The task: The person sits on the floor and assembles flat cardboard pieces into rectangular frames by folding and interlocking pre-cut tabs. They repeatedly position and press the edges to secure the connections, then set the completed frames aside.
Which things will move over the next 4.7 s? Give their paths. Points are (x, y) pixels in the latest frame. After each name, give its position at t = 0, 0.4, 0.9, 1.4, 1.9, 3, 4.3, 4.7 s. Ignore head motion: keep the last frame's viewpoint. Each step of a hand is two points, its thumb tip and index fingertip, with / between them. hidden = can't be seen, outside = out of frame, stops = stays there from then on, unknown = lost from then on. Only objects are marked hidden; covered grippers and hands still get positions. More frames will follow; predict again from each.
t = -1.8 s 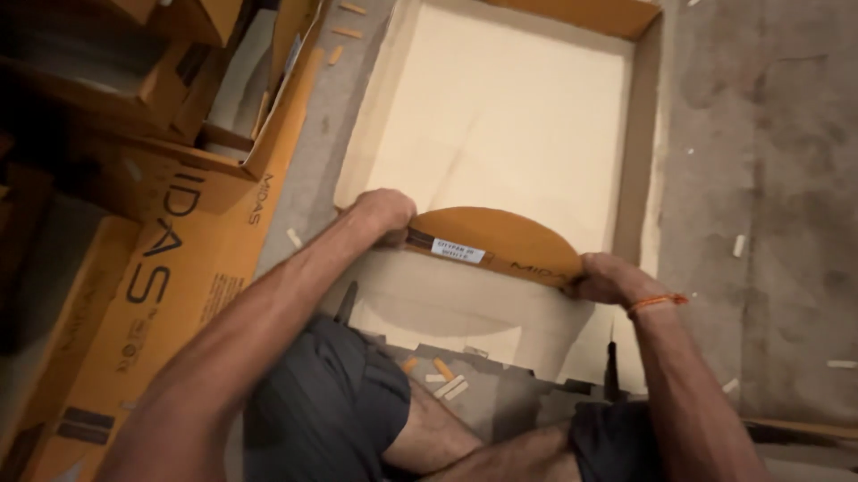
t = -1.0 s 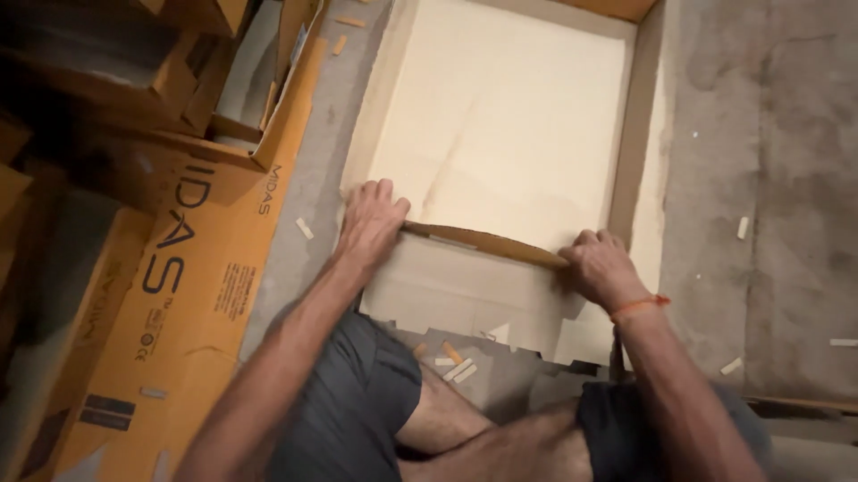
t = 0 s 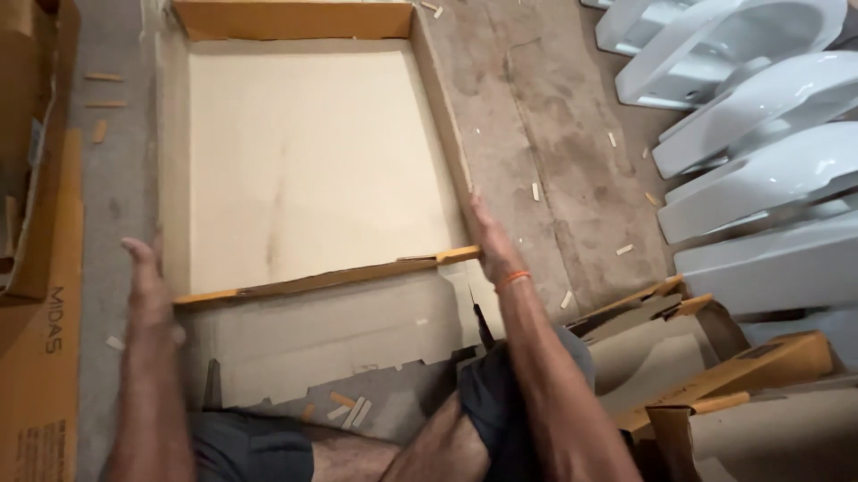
orange cardboard tray with cream interior: (315, 158) (456, 51) (513, 121) stops
orange and cream die-cut cardboard tray blank: (328, 335) (328, 335) (328, 335) (328, 335) (329, 195) (314, 193) (308, 161) (299, 163)
left hand: (124, 236)/(173, 221) (335, 125)/(347, 130) (505, 154)/(496, 157) (296, 250)/(284, 250) (221, 266)/(200, 260) (211, 252)/(189, 242) (160, 236)/(146, 224) (233, 232)/(226, 231)
right hand: (478, 198)/(474, 187) (615, 107)/(599, 120) (754, 65)/(736, 89) (516, 171)/(521, 186) (470, 216)/(497, 211) (477, 215)/(497, 215) (445, 205)/(465, 203) (409, 218)/(426, 194)

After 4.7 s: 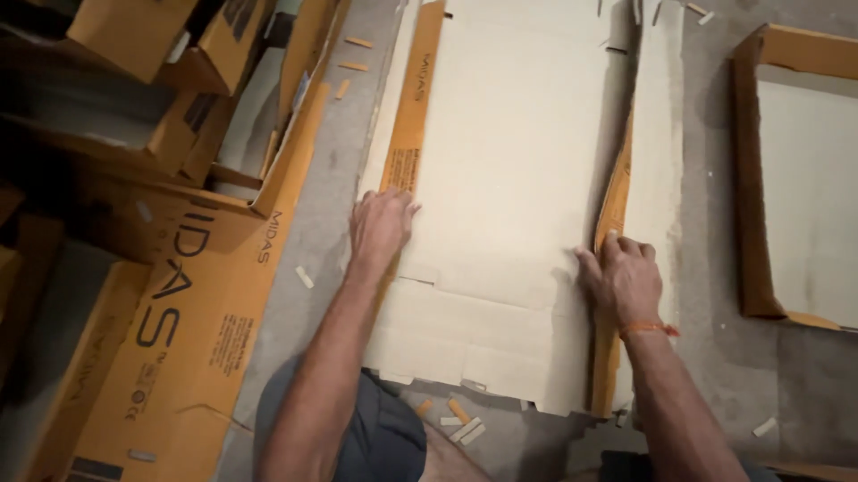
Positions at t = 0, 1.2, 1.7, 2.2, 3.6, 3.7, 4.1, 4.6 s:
orange and cream die-cut cardboard tray blank: (509, 174) (514, 186) (504, 177) (494, 186) (525, 137) (491, 147) (468, 138) (461, 220)
left hand: (411, 205)/(405, 201) (459, 109)/(429, 105) (453, 123)/(431, 92) unknown
right hand: (583, 256)/(613, 236) (579, 186)/(615, 148) (618, 145)/(623, 138) (575, 143)/(592, 133) unknown

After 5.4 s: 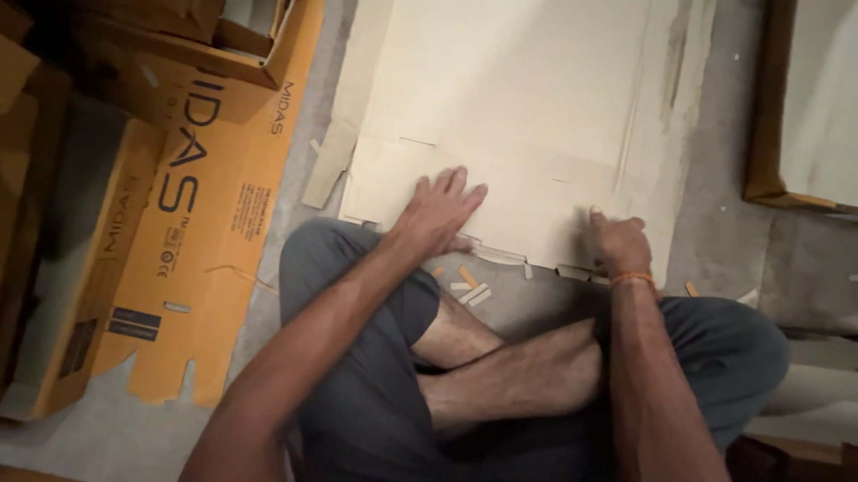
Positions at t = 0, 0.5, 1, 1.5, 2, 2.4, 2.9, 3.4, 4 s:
orange and cream die-cut cardboard tray blank: (509, 74) (510, 81) (502, 64) (516, 65) (517, 44) (518, 70) (505, 76) (515, 83) (516, 114)
left hand: (469, 246)/(478, 184) (474, 216)/(475, 184) (478, 125)/(496, 101) (506, 148)/(499, 89) (532, 144)/(532, 48) (507, 237)/(534, 211) (502, 251)/(528, 227) (508, 254)/(519, 239) (345, 124)/(352, 119)
right hand: (598, 208)/(631, 233) (602, 205)/(596, 224) (502, 183)/(537, 132) (502, 168)/(542, 124) (654, 142)/(653, 142) (642, 181)/(657, 203) (648, 180)/(640, 163) (621, 194)/(632, 185) (627, 213)/(643, 200)

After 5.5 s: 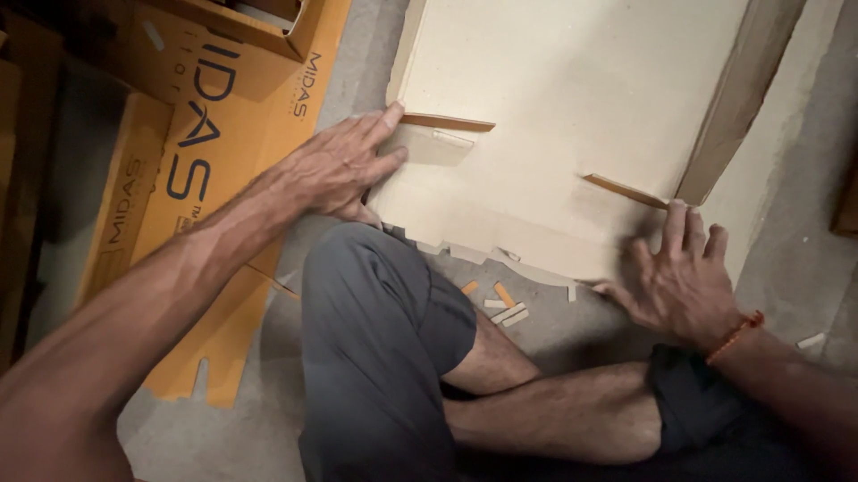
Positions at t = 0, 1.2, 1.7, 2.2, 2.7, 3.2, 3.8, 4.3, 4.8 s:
orange and cream die-cut cardboard tray blank: (563, 87) (591, 69) (566, 56) (565, 73) (580, 80) (611, 73) (643, 82) (641, 72) (622, 70)
left hand: (379, 227)/(398, 155) (445, 75)/(403, 80) (651, 150)/(616, 140) (637, 176)/(611, 161) (589, 204)/(600, 199) (610, 193)/(613, 192) (517, 179)/(522, 150) (501, 185)/(488, 180) (473, 193)/(473, 187)
right hand: (606, 291)/(644, 237) (609, 216)/(648, 166) (614, 226)/(620, 178) (625, 217)/(630, 172) (616, 219)/(622, 207) (633, 220)/(625, 202) (689, 219)/(669, 197) (681, 219)/(667, 196) (648, 242)/(630, 229)

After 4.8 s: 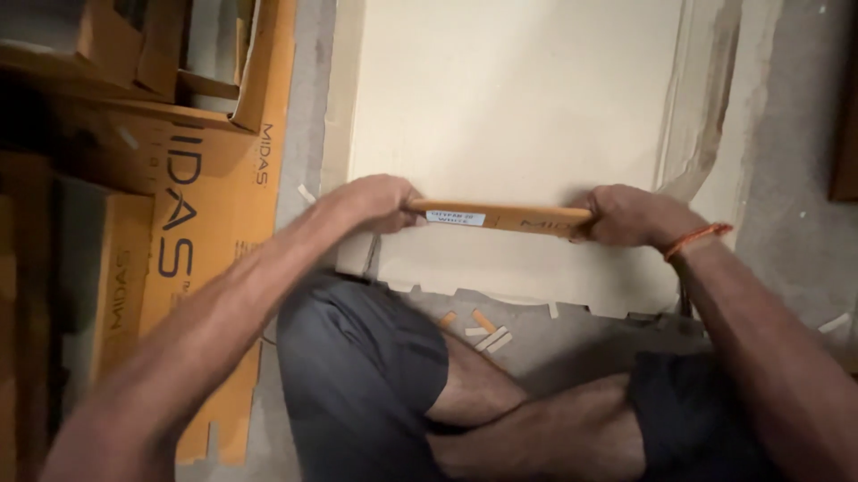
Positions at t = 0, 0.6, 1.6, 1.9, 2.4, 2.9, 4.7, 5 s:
orange and cream die-cut cardboard tray blank: (509, 91) (484, 104) (503, 55) (501, 51) outside outside (579, 5) (549, 45)
left hand: (416, 224)/(417, 219) (443, 228)/(447, 224) (403, 221)/(409, 214) (408, 234)/(412, 221) (614, 170)/(622, 136) (412, 8)/(425, 5) outside (348, 54)/(350, 58)
right hand: (587, 230)/(571, 222) (518, 238)/(510, 221) (584, 237)/(578, 224) (591, 239)/(582, 227) (821, 90)/(778, 132) (698, 133)/(713, 112) (677, 123)/(709, 80) (714, 139)/(770, 91)

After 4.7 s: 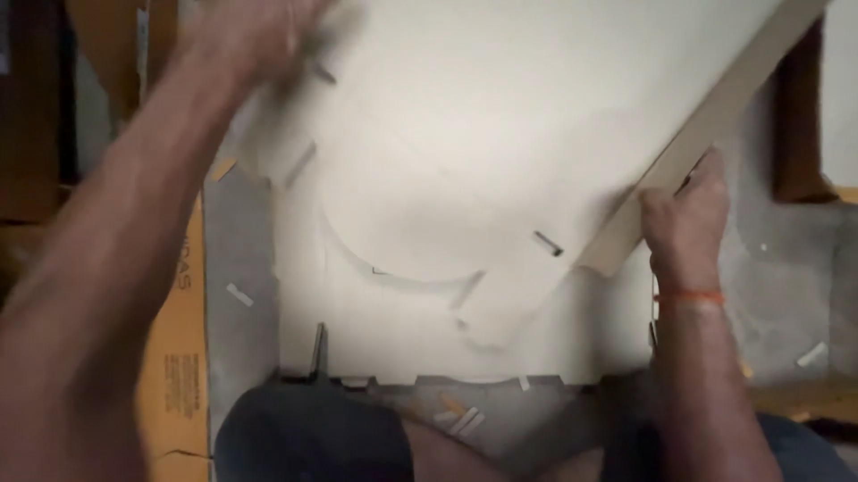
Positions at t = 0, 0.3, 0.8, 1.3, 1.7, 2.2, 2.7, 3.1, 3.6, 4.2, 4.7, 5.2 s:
orange and cream die-cut cardboard tray blank: (530, 87) (503, 126) (487, 150) (465, 181) (449, 202) (477, 197) (473, 201) (477, 190) (480, 195) (479, 204) (490, 210) (489, 218)
left hand: (265, 44)/(294, 11) (301, 144)/(306, 145) (324, 241)/(330, 230) (344, 264)/(314, 203) (315, 241)/(309, 244) (334, 285)/(338, 250) (366, 235)/(334, 230) (361, 274)/(363, 254) (371, 250)/(386, 245) (381, 268)/(389, 254) (383, 266)/(389, 259) (380, 261)/(390, 260)
right hand: (648, 191)/(678, 146) (687, 211)/(741, 162) (593, 269)/(618, 229) (445, 391)/(451, 313) (460, 374)/(449, 337) (492, 259)/(514, 257) (388, 287)/(370, 261) (398, 261)/(382, 233) (796, 271)/(794, 259) (672, 298)/(663, 285) (627, 290)/(671, 280) (607, 363)/(625, 318)

